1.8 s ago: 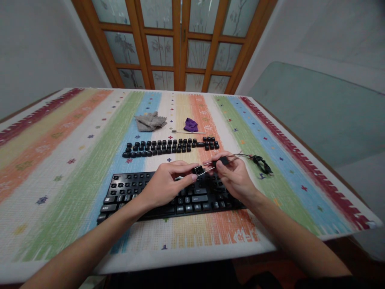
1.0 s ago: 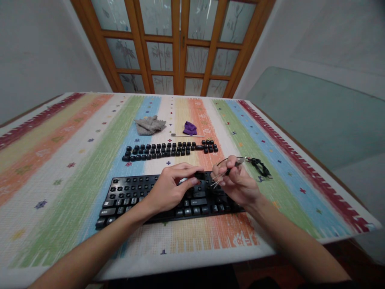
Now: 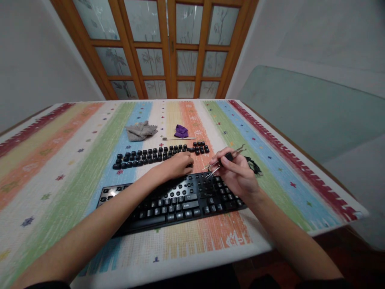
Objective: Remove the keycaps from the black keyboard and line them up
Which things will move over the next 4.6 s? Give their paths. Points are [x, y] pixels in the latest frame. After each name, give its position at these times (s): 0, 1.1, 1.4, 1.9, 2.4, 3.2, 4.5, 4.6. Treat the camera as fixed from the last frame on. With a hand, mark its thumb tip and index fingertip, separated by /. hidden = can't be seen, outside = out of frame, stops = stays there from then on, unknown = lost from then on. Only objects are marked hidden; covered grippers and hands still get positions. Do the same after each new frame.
wire keycap puller with black handle: [226, 159] [230, 157] [230, 157] [228, 158] [232, 155] [187, 176] [101, 199] [102, 198]
left hand: [190, 168]/[190, 172] [186, 157]/[186, 158] [186, 156]/[186, 156] [186, 155]/[185, 156] [184, 152]/[182, 153] [108, 169]/[104, 171] [101, 194]/[103, 199] [99, 202]/[102, 205]
right hand: [221, 160]/[220, 159] [224, 158]/[223, 159] [224, 159]/[223, 159] [222, 159]/[222, 160] [227, 156]/[225, 156] [179, 186]/[180, 180] [82, 218]/[100, 208] [83, 218]/[101, 208]

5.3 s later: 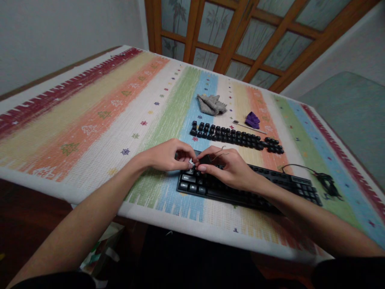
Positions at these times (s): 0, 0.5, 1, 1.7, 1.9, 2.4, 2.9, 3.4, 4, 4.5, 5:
wire keycap puller with black handle: [208, 159] [206, 158] [202, 158] [201, 154] [208, 152] [209, 160] [202, 159] [199, 161] [197, 161] [194, 164] [199, 164]
left hand: [192, 168]/[195, 167] [187, 168]/[187, 170] [185, 170]/[184, 171] [181, 168]/[183, 169] [181, 168]/[186, 169] [182, 172]/[186, 170] [183, 172]/[186, 170] stops
right hand: [198, 168]/[197, 166] [197, 166]/[189, 165] [193, 166]/[187, 167] [194, 160]/[190, 162] [202, 158]/[198, 157] [223, 158]/[202, 157] [207, 157]/[198, 160] [205, 155]/[203, 163] [205, 156]/[201, 163] [202, 162]/[198, 166] [213, 163]/[201, 164]

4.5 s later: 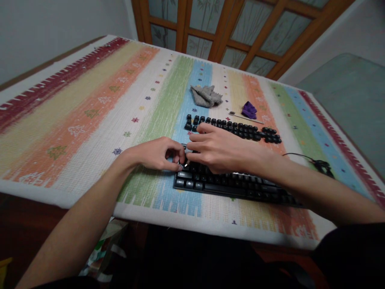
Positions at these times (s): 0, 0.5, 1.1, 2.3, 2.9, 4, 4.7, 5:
wire keycap puller with black handle: [189, 160] [194, 160] [194, 166] [191, 165] [192, 164] [194, 163] [191, 164] [189, 159]
right hand: [197, 158]/[194, 162] [209, 158]/[196, 159] [204, 170]/[202, 171] [199, 168]/[202, 170] [200, 168]/[199, 167] [199, 160]/[197, 162] [192, 159]/[192, 161] [196, 155]/[191, 157]

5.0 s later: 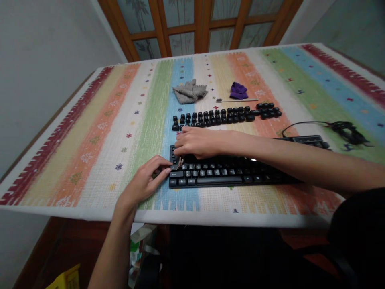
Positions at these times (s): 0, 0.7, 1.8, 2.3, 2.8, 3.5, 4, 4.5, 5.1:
wire keycap puller with black handle: [182, 158] [182, 159] [186, 165] [189, 166] [189, 164] [188, 165] [187, 165] [187, 165] [184, 156]
right hand: [188, 153]/[183, 157] [187, 154]/[183, 156] [200, 165]/[193, 168] [196, 166]/[196, 167] [193, 165]/[197, 166] [192, 163]/[196, 166] [193, 164]/[194, 166] [191, 163]/[192, 165] [189, 152]/[189, 158]

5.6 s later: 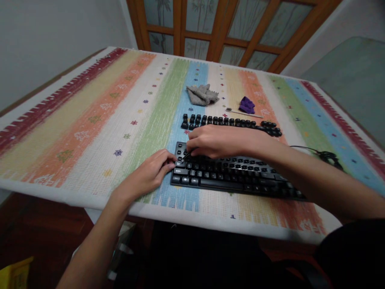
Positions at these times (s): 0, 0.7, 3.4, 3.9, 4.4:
wire keycap puller with black handle: [188, 153] [188, 162] hidden hidden hidden
left hand: [173, 164]/[176, 165] [175, 166]/[176, 166] [172, 166]/[184, 161] [176, 166]/[182, 164] [174, 166]/[178, 166]
right hand: [195, 154]/[195, 156] [195, 161]/[200, 167] [173, 169]/[176, 174] [184, 160]/[187, 168] unknown

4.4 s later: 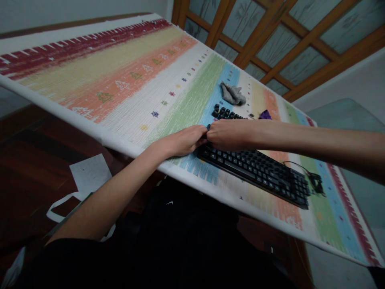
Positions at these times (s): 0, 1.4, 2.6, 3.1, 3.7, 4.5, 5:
wire keycap puller with black handle: hidden [228, 136] [241, 132] [242, 132] [241, 135] [238, 134] [233, 130]

